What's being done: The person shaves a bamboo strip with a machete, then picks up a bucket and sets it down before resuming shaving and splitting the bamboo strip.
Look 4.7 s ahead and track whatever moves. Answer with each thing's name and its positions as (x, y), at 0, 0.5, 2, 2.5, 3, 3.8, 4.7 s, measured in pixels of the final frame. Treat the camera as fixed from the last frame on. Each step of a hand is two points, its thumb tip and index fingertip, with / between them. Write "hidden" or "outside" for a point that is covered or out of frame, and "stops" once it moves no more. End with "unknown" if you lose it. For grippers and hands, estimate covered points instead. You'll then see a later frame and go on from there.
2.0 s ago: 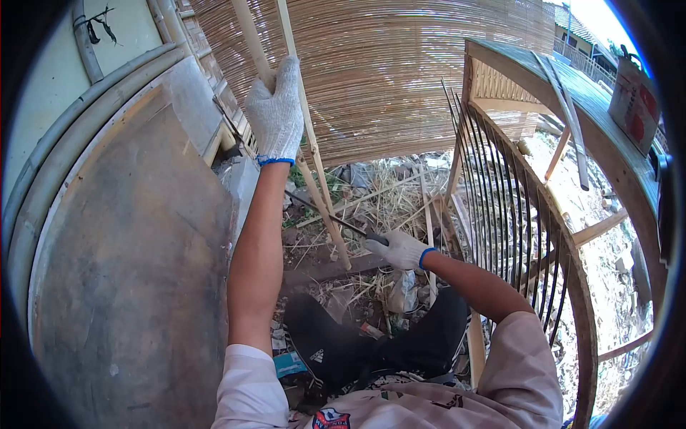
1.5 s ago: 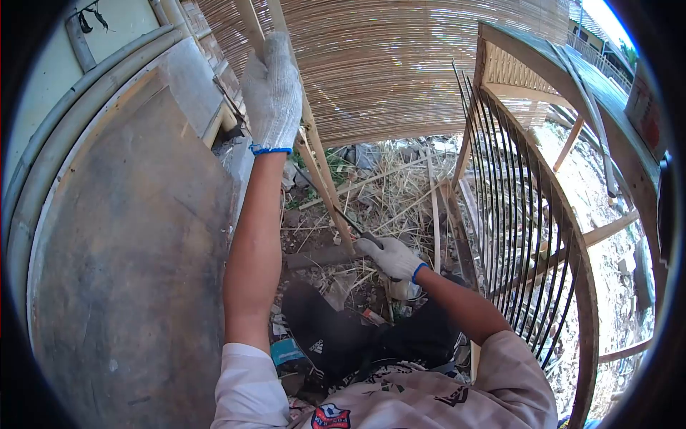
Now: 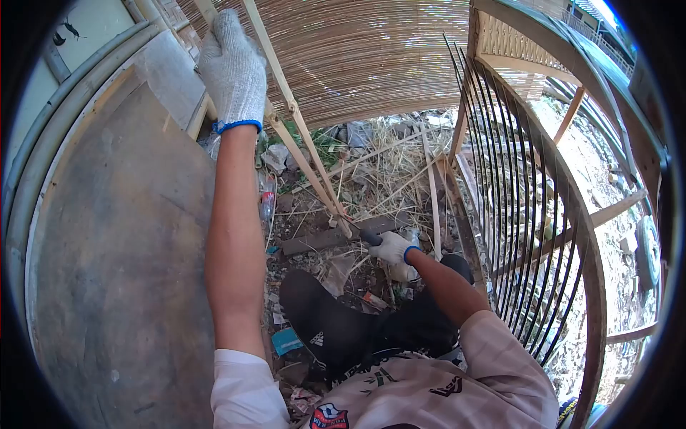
machete: (349, 224) (341, 220) (368, 242) (366, 248) (351, 250) (355, 254) (361, 252)
bamboo strip with a knot: (270, 114) (249, 125) (276, 121) (263, 141) (222, 169) (203, 185) (194, 201)
thin bamboo strip: (292, 105) (308, 103) (395, 190) stops
left hand: (228, 15)/(246, 33) (201, 33)/(226, 44) (216, 16)/(224, 47) (196, 43)/(202, 63) (123, 97)/(138, 124) (101, 137)/(115, 157) (92, 171)/(110, 189)
right hand: (374, 249)/(378, 247) (376, 243)/(380, 237) (380, 265)/(387, 263) (371, 277)/(378, 276) (363, 283)/(367, 281) (369, 288)/(374, 286) (375, 286)/(381, 285)

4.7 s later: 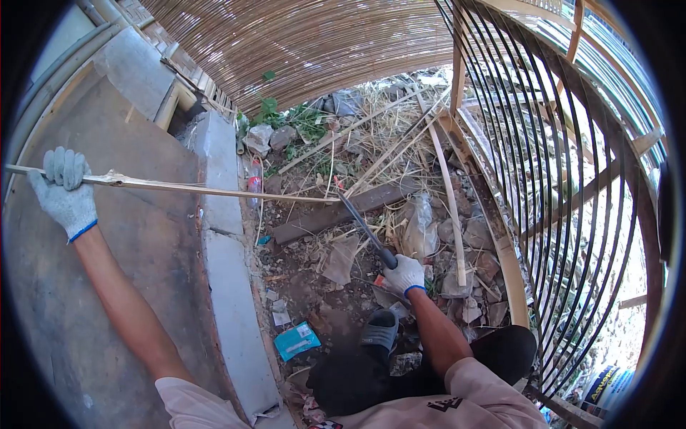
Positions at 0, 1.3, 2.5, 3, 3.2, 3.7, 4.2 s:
machete: (364, 227) (307, 191) (229, 234) (312, 225) (331, 226) (357, 245) (307, 242)
bamboo strip with a knot: (145, 183) (165, 226) (177, 252) (195, 240) (198, 239) (192, 262) (229, 285)
left hand: (34, 163)/(51, 180) (145, 227)/(166, 208) (140, 264)/(181, 254) (138, 249)/(178, 253) (137, 248)/(175, 251) (140, 286)/(178, 272) (173, 348)/(195, 322)
right hand: (386, 267)/(393, 265) (329, 259)/(341, 249) (302, 293)/(306, 277) (346, 274)/(350, 268) (358, 270)/(363, 267) (371, 276)/(376, 274) (351, 275)/(354, 267)

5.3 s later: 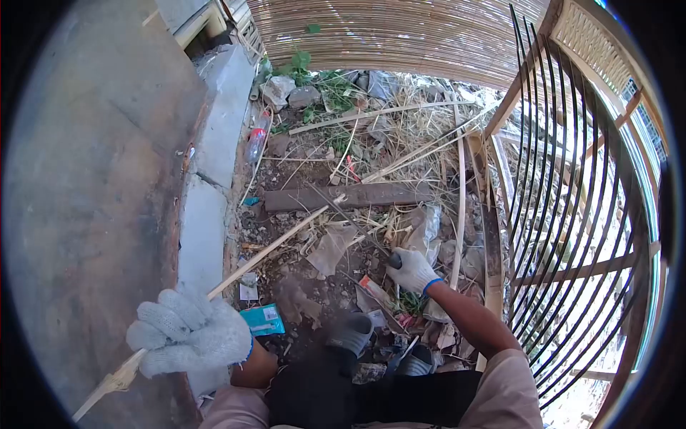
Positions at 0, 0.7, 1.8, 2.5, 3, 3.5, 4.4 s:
machete: (352, 222) (359, 225) (296, 231) (344, 211) (361, 212) (363, 215) (270, 252)
bamboo strip with a knot: (212, 294) (190, 286) (165, 328) (180, 319) (188, 313) (189, 305) (238, 308)
left hand: (143, 372)/(174, 340) (122, 344)/(148, 317) (141, 347)/(171, 326) (143, 351)/(173, 327) (144, 348)/(178, 330) (134, 344)/(167, 326) (164, 379)/(208, 351)
right hand: (390, 265)/(396, 261) (373, 266)/(383, 258) (344, 278)/(353, 265) (367, 251)/(379, 247) (379, 246)/(392, 245) (383, 254)/(397, 251) (339, 310)/(350, 289)

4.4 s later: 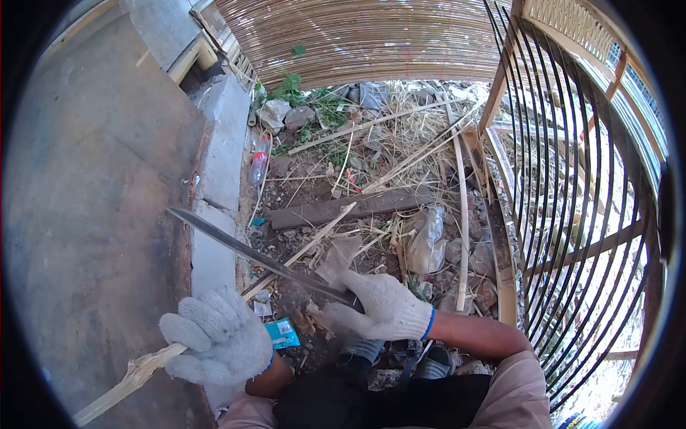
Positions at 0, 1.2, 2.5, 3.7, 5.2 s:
machete: (266, 261) (263, 272) (294, 234) (322, 233) (296, 236)
bamboo strip with a knot: (230, 306) (234, 322) (243, 313) (255, 331) (253, 316)
left hand: (164, 365)/(205, 344) (172, 381)/(216, 353) (177, 385)/(224, 349) (221, 403)/(256, 364) (208, 405)/(242, 362)
right hand: (333, 311)/(344, 292) (340, 292)/(342, 277) (362, 267)/(372, 265) (371, 254)/(379, 252) (366, 273)/(365, 269)

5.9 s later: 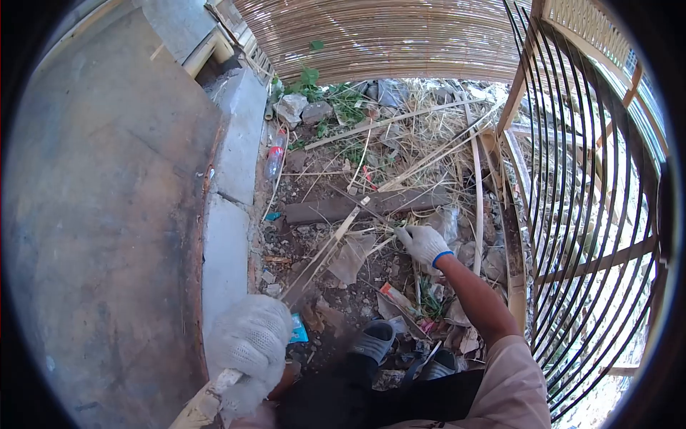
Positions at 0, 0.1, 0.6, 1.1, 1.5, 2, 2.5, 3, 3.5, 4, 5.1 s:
machete: (370, 211) (367, 209) (382, 216) (342, 209) (374, 211) (375, 213) (346, 214) (357, 217) (372, 213) (386, 219) (388, 212)
bamboo strip with a knot: (268, 319) (260, 318) (225, 293) (211, 258) (211, 273) (196, 266) (195, 249) (194, 249) (193, 249) (201, 258) (197, 264)
left hand: (219, 405)/(259, 363) (212, 400)/(259, 361) (157, 347)/(219, 322) (165, 246)/(208, 281) (185, 267)/(202, 294) (158, 230)/(187, 276) (155, 208)/(188, 258) unknown
right hand: (399, 229)/(408, 238) (398, 232)/(407, 241) (396, 221)/(409, 234) (373, 229)/(380, 239) (393, 224)/(399, 233) (394, 228)/(403, 237) (386, 242)/(388, 246) (393, 241)/(396, 249) (401, 242)/(405, 244) (405, 235)/(412, 246) (406, 227)/(414, 239)

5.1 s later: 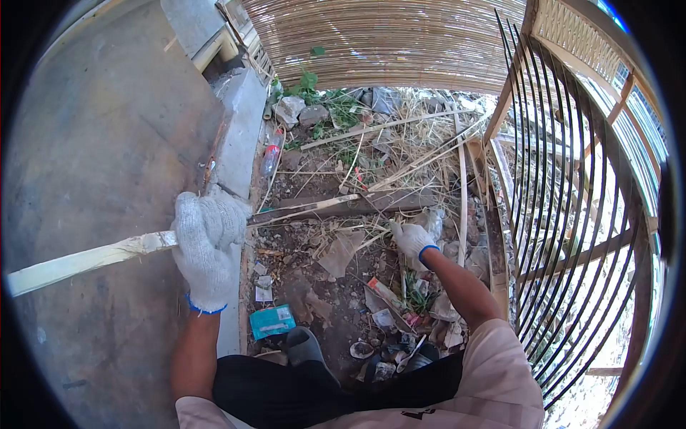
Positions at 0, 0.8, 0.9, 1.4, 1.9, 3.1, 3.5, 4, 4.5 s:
machete: (377, 209) (353, 206) (374, 211) (374, 210) (346, 211) (363, 211) (377, 212) (379, 188) (349, 162)
bamboo strip with a knot: (214, 228) (208, 221) (207, 221) (209, 231) (206, 219) (207, 217) (209, 222) (354, 233) (293, 180)
left hand: (180, 194)/(203, 240) (177, 185)/(200, 232) (177, 187)/(201, 233) (179, 195)/(200, 239) (173, 188)/(195, 227) (169, 182)/(193, 219) (174, 192)/(198, 226) (266, 236)/(296, 191) (249, 180)/(267, 165)
right hand: (394, 223)/(401, 236) (381, 232)/(386, 239) (389, 227)/(397, 234) (394, 227)/(400, 235) (373, 242)/(375, 244) (389, 236)/(395, 245) (397, 232)/(405, 244) (384, 209)/(375, 221) (363, 225)/(355, 229)

